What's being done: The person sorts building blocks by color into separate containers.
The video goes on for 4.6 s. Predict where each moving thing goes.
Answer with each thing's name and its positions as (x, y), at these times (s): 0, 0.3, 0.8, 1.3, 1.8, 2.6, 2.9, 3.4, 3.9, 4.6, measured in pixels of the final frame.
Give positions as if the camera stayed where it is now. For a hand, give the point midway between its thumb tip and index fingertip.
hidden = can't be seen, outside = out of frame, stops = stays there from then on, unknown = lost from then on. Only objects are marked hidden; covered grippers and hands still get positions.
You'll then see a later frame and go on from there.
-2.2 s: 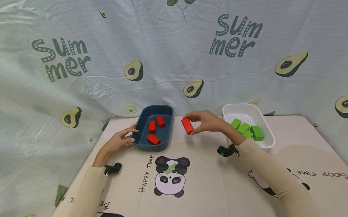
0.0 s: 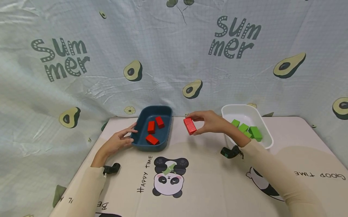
red building block: (190, 126) (187, 126) (184, 125) (182, 126) (176, 124) (164, 124) (163, 124) (160, 124) (158, 126) (161, 131)
right hand: (187, 127) (185, 126) (182, 126) (180, 126) (173, 124) (161, 125) (161, 124) (158, 125) (156, 126) (155, 130)

